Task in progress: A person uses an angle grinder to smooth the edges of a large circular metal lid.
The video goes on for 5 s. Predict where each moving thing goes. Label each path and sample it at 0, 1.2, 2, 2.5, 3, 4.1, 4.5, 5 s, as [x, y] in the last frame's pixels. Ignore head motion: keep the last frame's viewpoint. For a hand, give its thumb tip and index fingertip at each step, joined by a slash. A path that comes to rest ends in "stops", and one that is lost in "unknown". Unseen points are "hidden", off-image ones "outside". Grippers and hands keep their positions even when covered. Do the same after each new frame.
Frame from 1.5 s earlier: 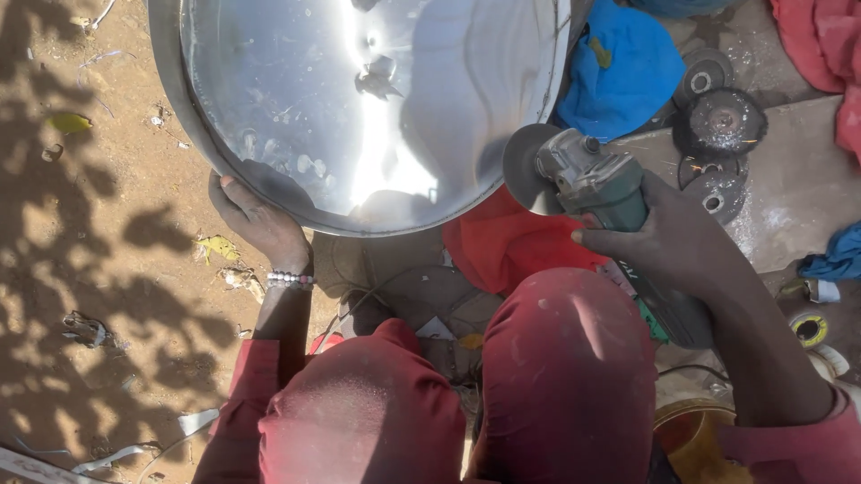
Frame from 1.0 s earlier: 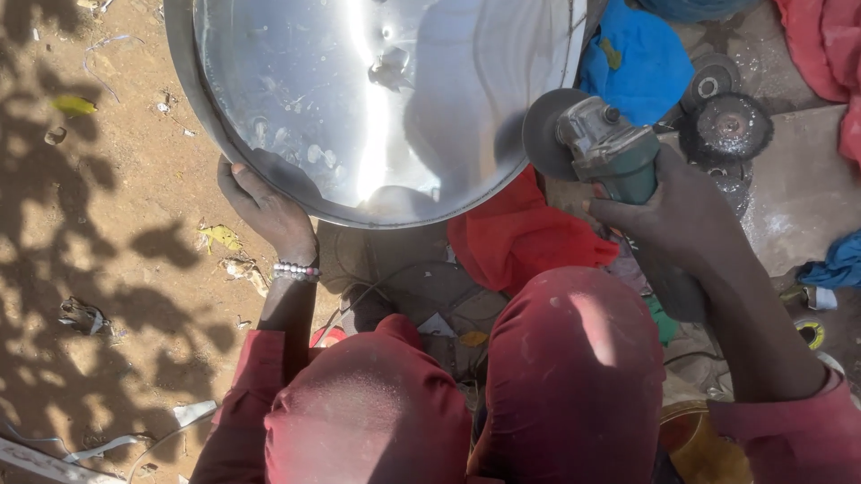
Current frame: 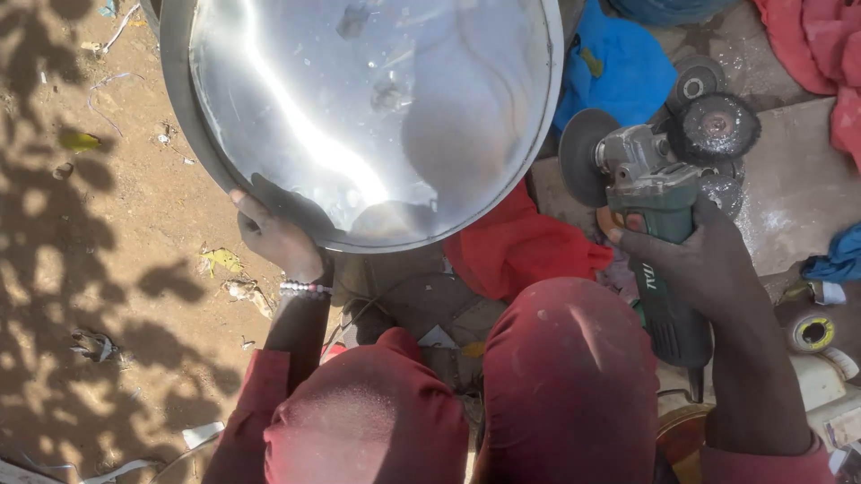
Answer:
green angle grinder: [654, 215] [614, 213] [621, 161] [603, 215] [613, 201] [584, 272] [666, 253] [665, 253]
left hand: [231, 192]/[268, 190] [252, 217]/[252, 218] [252, 219]/[256, 219] [252, 216]/[252, 218] [250, 215]/[254, 217] [244, 215]/[247, 217] [117, 85]/[172, 122] [228, 203]/[242, 210]
right hand: [615, 236]/[638, 198] [572, 237]/[614, 201] [578, 194]/[621, 138] [560, 243]/[610, 199] [565, 231]/[619, 182] [600, 304]/[606, 270] [622, 282]/[649, 253] [627, 270]/[647, 254]

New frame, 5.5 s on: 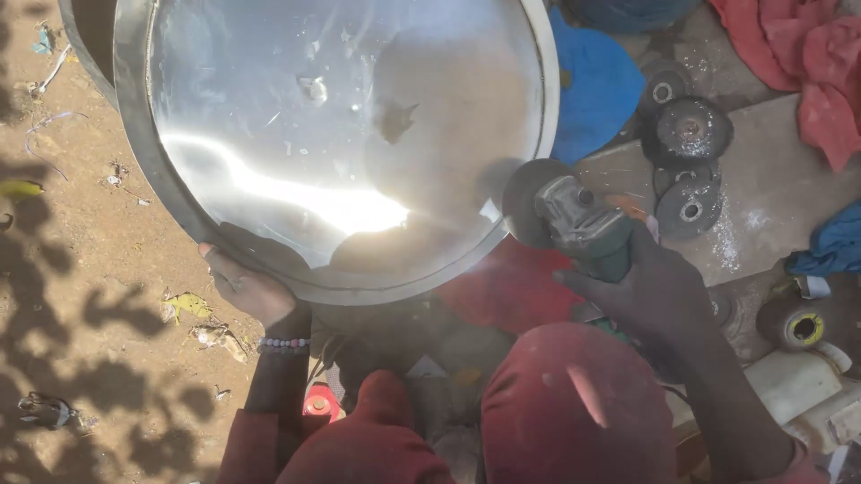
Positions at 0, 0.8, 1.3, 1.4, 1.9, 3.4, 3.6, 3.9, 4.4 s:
green angle grinder: [597, 242] [615, 202] [614, 166] [611, 217] [588, 276] [566, 301] [586, 263] [572, 281] [580, 280]
right hand: [559, 273]/[612, 222] [573, 227]/[624, 187] [577, 194]/[619, 165] [571, 248]/[623, 211] [568, 311]/[608, 262] [555, 335]/[580, 281] [562, 303]/[602, 263] [556, 317]/[597, 282] [561, 323]/[588, 272]

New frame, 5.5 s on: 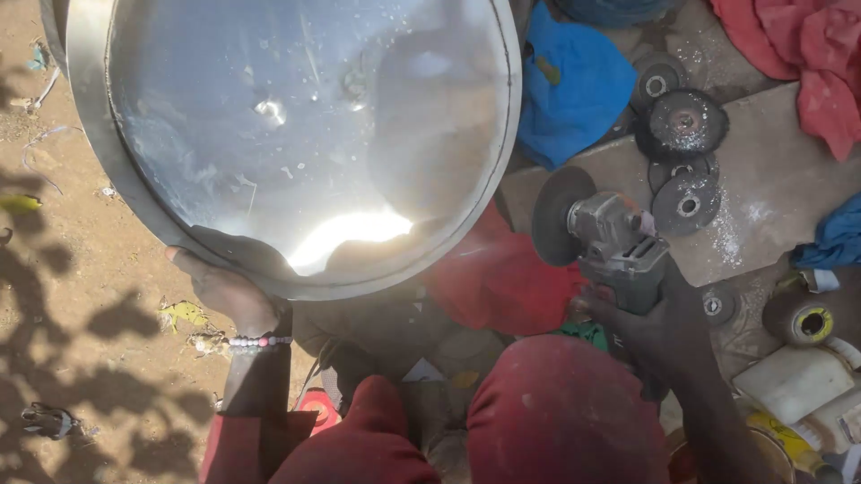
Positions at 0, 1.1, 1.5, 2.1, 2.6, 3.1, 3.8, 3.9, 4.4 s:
green angle grinder: [628, 265] [563, 221] [561, 248] [570, 266] [545, 280] [562, 246] [542, 279] [553, 265] [554, 279]
left hand: [167, 248]/[203, 261] [177, 253]/[201, 260] [189, 253]/[196, 255] [180, 252]/[208, 251] [177, 256]/[193, 247] [178, 256]/[193, 244] [180, 257]/[188, 240] [181, 256]/[187, 237] [156, 251]/[181, 235]
right hand: [581, 305]/[620, 252] [536, 265]/[587, 208] [535, 295]/[577, 235] [542, 311]/[576, 251] [524, 323]/[555, 252] [536, 291]/[573, 220] [519, 326]/[550, 236] [527, 309]/[565, 242] [522, 325]/[560, 265]

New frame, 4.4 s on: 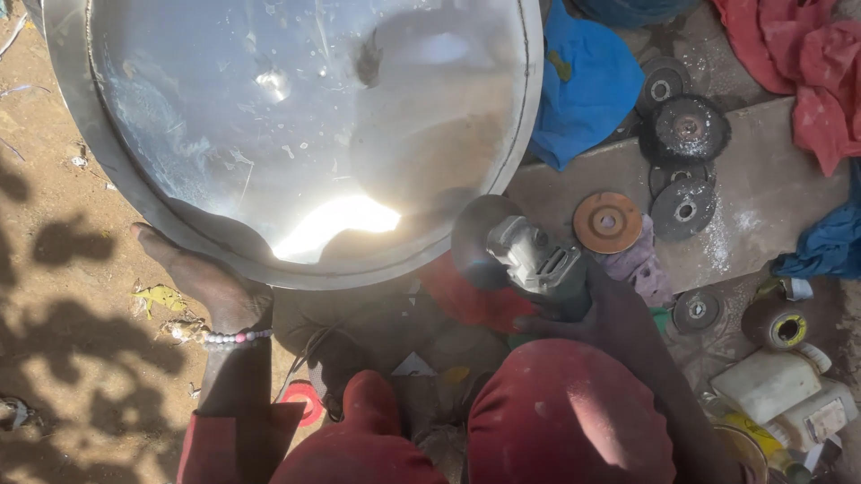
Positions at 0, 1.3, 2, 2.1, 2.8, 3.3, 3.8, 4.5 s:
large round metal lid: [293, 89] [332, 133] [329, 135] [328, 136] [325, 141] [318, 139] [322, 136] [324, 116]
green angle grinder: [557, 277] [628, 268] [623, 205] [616, 246] [594, 300] [593, 312] [588, 288] [586, 272]
left hand: [139, 230]/[164, 214] [111, 188]/[152, 177] [119, 189]/[143, 174] [117, 188]/[143, 176] [120, 197]/[142, 178] [118, 197]/[137, 177] [119, 196]/[141, 176] [164, 217]/[189, 210]
right hand: [524, 323]/[562, 263] [582, 294]/[626, 254] [579, 238]/[631, 181] [573, 282]/[627, 223] [560, 331]/[594, 284] [567, 340]/[587, 285] [567, 326]/[598, 265] [559, 311]/[601, 253]

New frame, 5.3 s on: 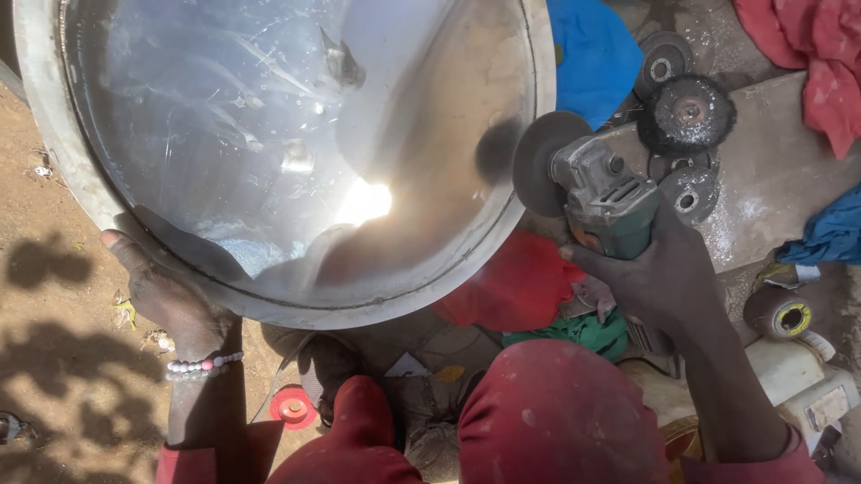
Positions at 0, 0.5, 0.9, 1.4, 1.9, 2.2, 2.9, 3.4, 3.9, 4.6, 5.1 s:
large round metal lid: [287, 116] [287, 118] [288, 116] [294, 111] [292, 108] [270, 98] [283, 124] [284, 124] [268, 128] [263, 130] [260, 127]
green angle grinder: [616, 218] [596, 271] [597, 253] [629, 256] [648, 299] [637, 310] [615, 235] [608, 145] [591, 242] [594, 235] [577, 256]
left hand: [105, 235]/[154, 215] [110, 239]/[155, 218] [106, 235]/[149, 213] [99, 233]/[124, 199] outside/[42, 76] [7, 45]/[46, 104] [35, 196]/[77, 186] [45, 189]/[84, 246] [30, 192]/[66, 239] [24, 198]/[68, 242] [20, 197]/[62, 258]
right hand: [567, 256]/[621, 199] [556, 316]/[606, 261] [558, 300]/[610, 241] [576, 295]/[622, 253] [598, 327]/[635, 295] [591, 337]/[612, 311] [569, 276]/[623, 213] [568, 194]/[628, 130] [557, 286]/[605, 214] [553, 282]/[601, 216] [542, 301]/[588, 250]

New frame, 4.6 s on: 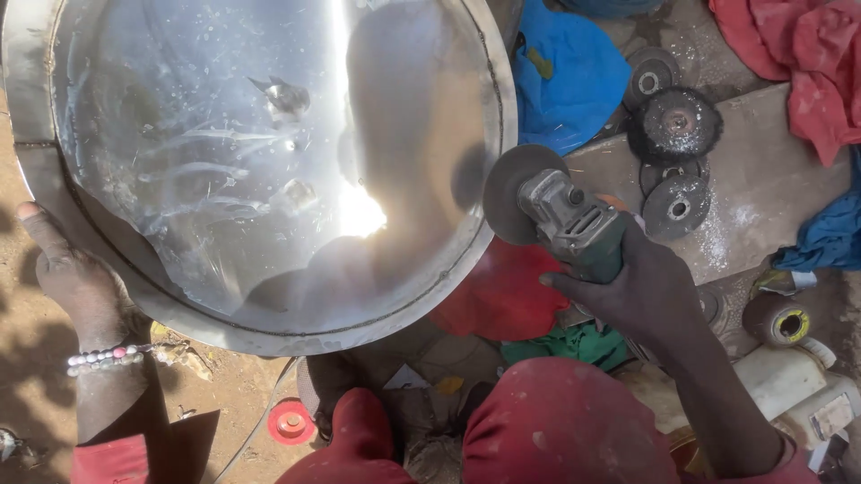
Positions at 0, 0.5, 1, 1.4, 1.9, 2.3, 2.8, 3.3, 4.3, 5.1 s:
large round metal lid: [260, 140] [257, 137] [263, 137] [260, 137] [272, 142] [276, 123] [294, 123] [296, 120] [283, 113] [278, 113]
green angle grinder: [587, 238] [571, 259] [574, 253] [568, 280] [576, 290] [659, 302] [643, 275] [629, 223] [621, 188] [590, 262]
left hand: [22, 206]/[64, 250] [18, 205]/[58, 265] [26, 204]/[65, 267] [22, 203]/[63, 250] [27, 201]/[69, 258] [107, 263]/[159, 273] [49, 218]/[108, 182] [65, 191]/[127, 182] [64, 186]/[121, 177] [61, 186]/[120, 178]
right hand: [547, 285]/[593, 219] [536, 304]/[582, 253] [539, 300]/[582, 239] [540, 323]/[576, 256] [544, 336]/[575, 270] [608, 335]/[627, 305] [602, 303]/[615, 277] [585, 256]/[622, 217] [576, 232]/[629, 180] [547, 303]/[600, 250]

